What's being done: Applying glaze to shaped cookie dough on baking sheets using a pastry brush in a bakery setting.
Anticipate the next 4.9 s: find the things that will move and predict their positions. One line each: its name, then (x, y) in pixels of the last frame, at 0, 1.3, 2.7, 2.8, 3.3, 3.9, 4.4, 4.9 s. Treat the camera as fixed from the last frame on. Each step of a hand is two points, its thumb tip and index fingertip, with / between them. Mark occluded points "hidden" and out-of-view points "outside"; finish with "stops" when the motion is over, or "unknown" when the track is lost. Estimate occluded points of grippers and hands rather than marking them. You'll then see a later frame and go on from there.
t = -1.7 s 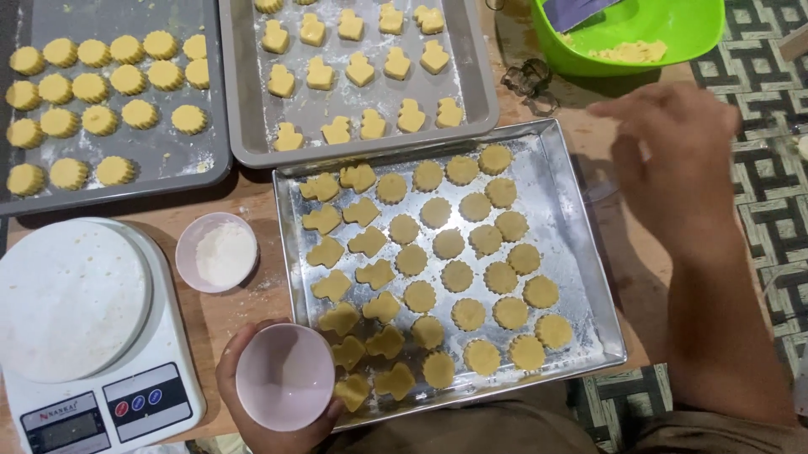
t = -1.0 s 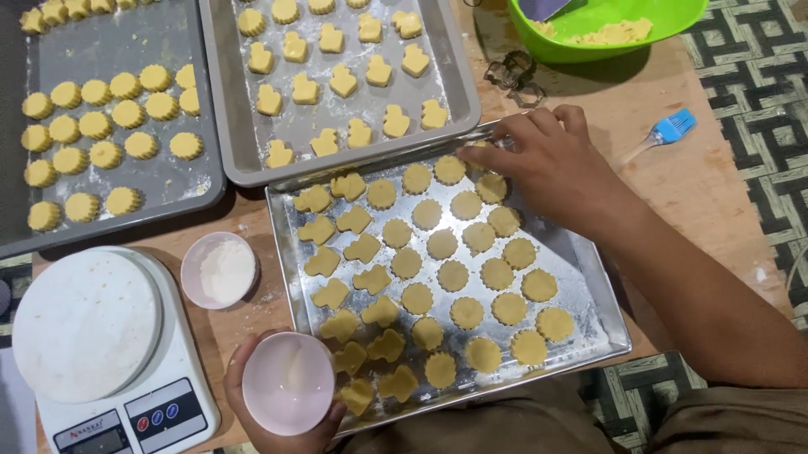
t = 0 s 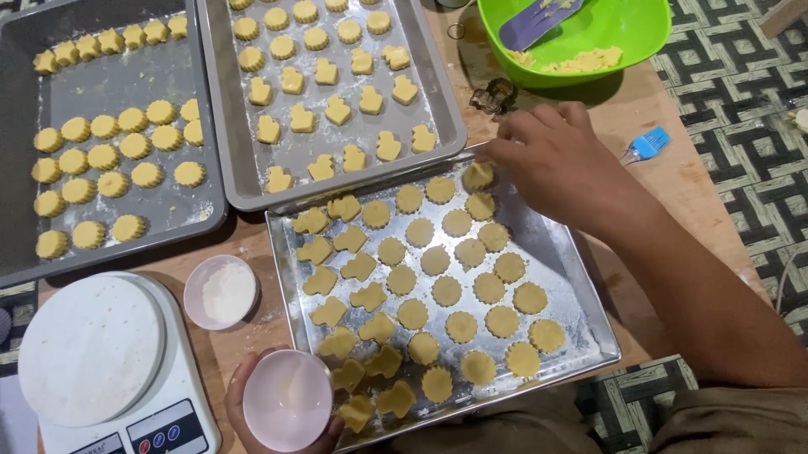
round fluted dough cookie: (494, 236) (494, 236) (494, 236) (494, 236) (496, 235) (503, 244) (529, 227) (516, 240)
right hand: (526, 165)/(479, 158) (509, 203)/(468, 202) (506, 242)/(479, 230) (500, 245)/(482, 230) (496, 247)/(489, 233) (507, 254)/(505, 245) (529, 236)/(519, 227) (524, 237)/(516, 235)

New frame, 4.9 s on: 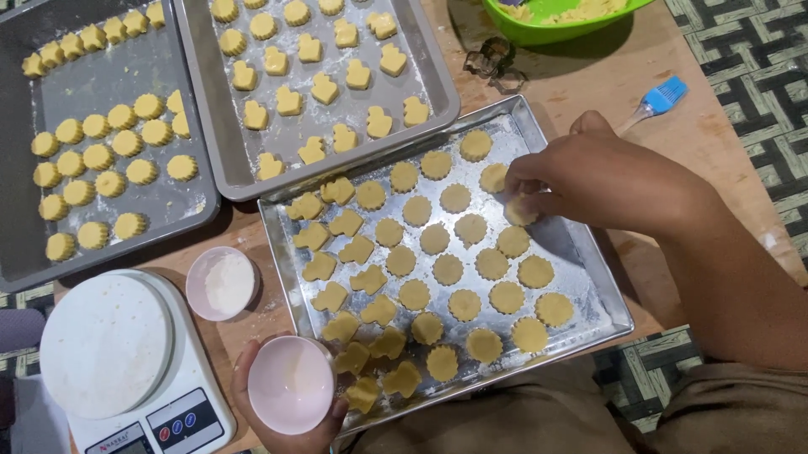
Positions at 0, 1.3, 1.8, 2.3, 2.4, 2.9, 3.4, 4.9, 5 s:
round fluted dough cookie: (475, 145) (486, 141) stops
right hand: (526, 206)/(518, 205) (484, 131)/(491, 130) (637, 440)/(667, 443) outside/(537, 441) (541, 428)/(531, 394) (487, 182)/(508, 163) (487, 196)/(498, 187) (548, 201)/(543, 196) (551, 209)/(547, 197)

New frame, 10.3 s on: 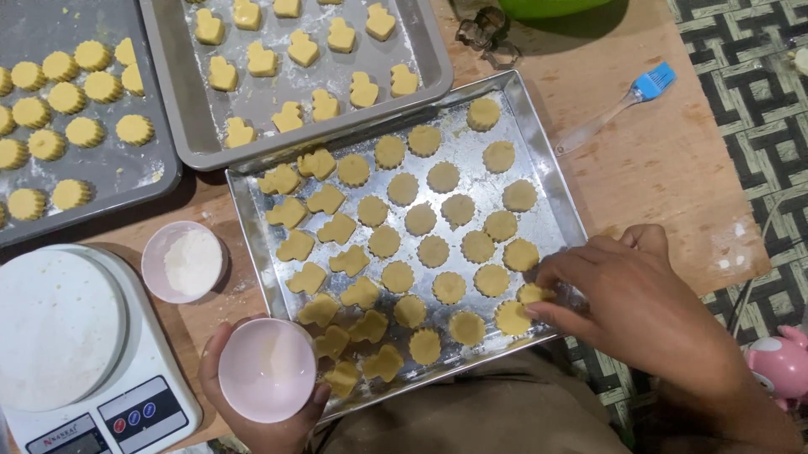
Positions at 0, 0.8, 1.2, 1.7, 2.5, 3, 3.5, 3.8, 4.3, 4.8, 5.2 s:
round fluted dough cookie: (500, 226) (500, 226) (500, 226) (500, 226) (503, 231) (503, 234) (513, 248) (529, 237) stops
round fluted dough cookie: (520, 255) (520, 255) (518, 255) (537, 265) stops
round fluted dough cookie: (534, 296) (561, 302) stops
right hand: (529, 318)/(545, 297) (559, 299)/(563, 303) (518, 277)/(527, 247) (532, 275)/(534, 264) (513, 252)/(510, 230) (542, 240)/(531, 219) (510, 268)/(526, 256) (525, 244)/(523, 243) (506, 220)/(514, 185) (514, 204)/(518, 175) (515, 223)/(530, 188)

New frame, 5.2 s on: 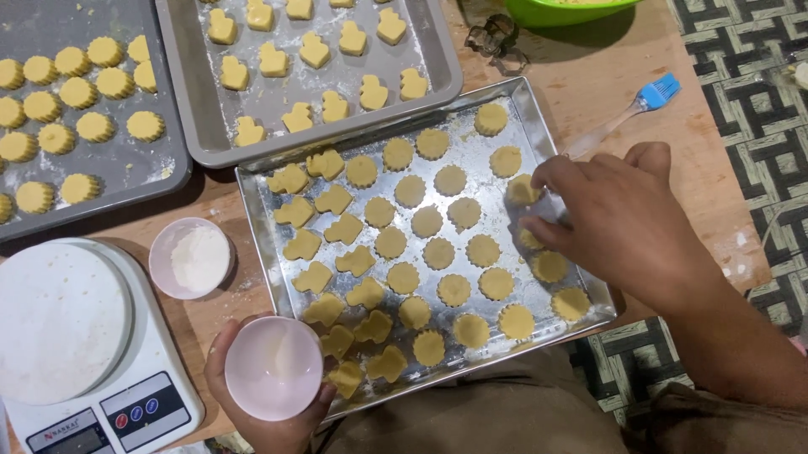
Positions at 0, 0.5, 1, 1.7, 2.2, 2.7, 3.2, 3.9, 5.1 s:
right hand: (522, 224)/(537, 191) (512, 214)/(525, 178) (504, 206)/(506, 164) (464, 141)/(417, 134) (426, 157)/(421, 134) (436, 146)/(425, 144) (422, 154)/(430, 127) (454, 148)/(431, 132) (458, 216)/(469, 174)

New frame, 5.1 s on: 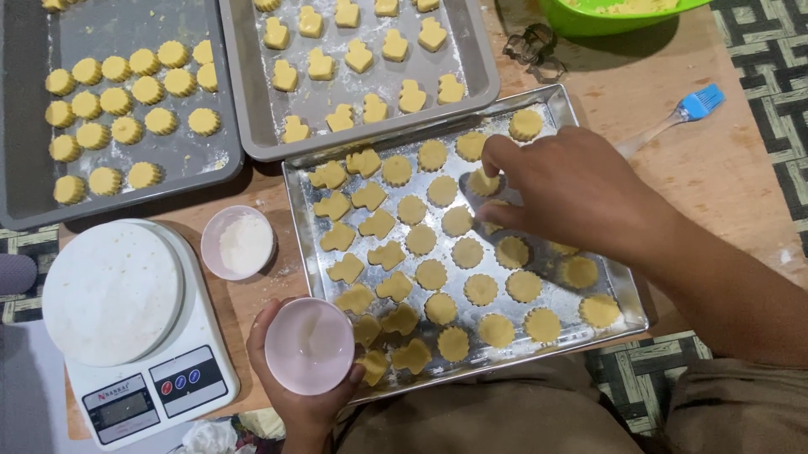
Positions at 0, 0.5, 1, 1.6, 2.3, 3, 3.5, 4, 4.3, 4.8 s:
small pink glaze bowl: (309, 347) (310, 347) (307, 348) (273, 335) (378, 234) (402, 261) (407, 261) (411, 263) (379, 236) (342, 227)
blue silicone pastry brush: (675, 116) (675, 116) (675, 116) (675, 116) (655, 151) (560, 217) (445, 245) (451, 269) (633, 113) (675, 239)
left hand: (363, 364)/(271, 308) (362, 363)/(270, 308) (360, 363)/(268, 309) (337, 355)/(216, 285) (421, 283)/(360, 181) (434, 315)/(391, 204) (435, 315)/(398, 204) (438, 316)/(403, 207) (422, 280)/(360, 186) (396, 255)/(310, 177)
right hand: (487, 216)/(501, 175) (498, 231)/(498, 197) (502, 270)/(499, 219) (673, 112)/(669, 77) (650, 155)/(649, 162) (623, 213)/(642, 181) (475, 283)/(460, 271) (477, 303)/(460, 287) (759, 87)/(728, 82) (700, 193)/(681, 219)

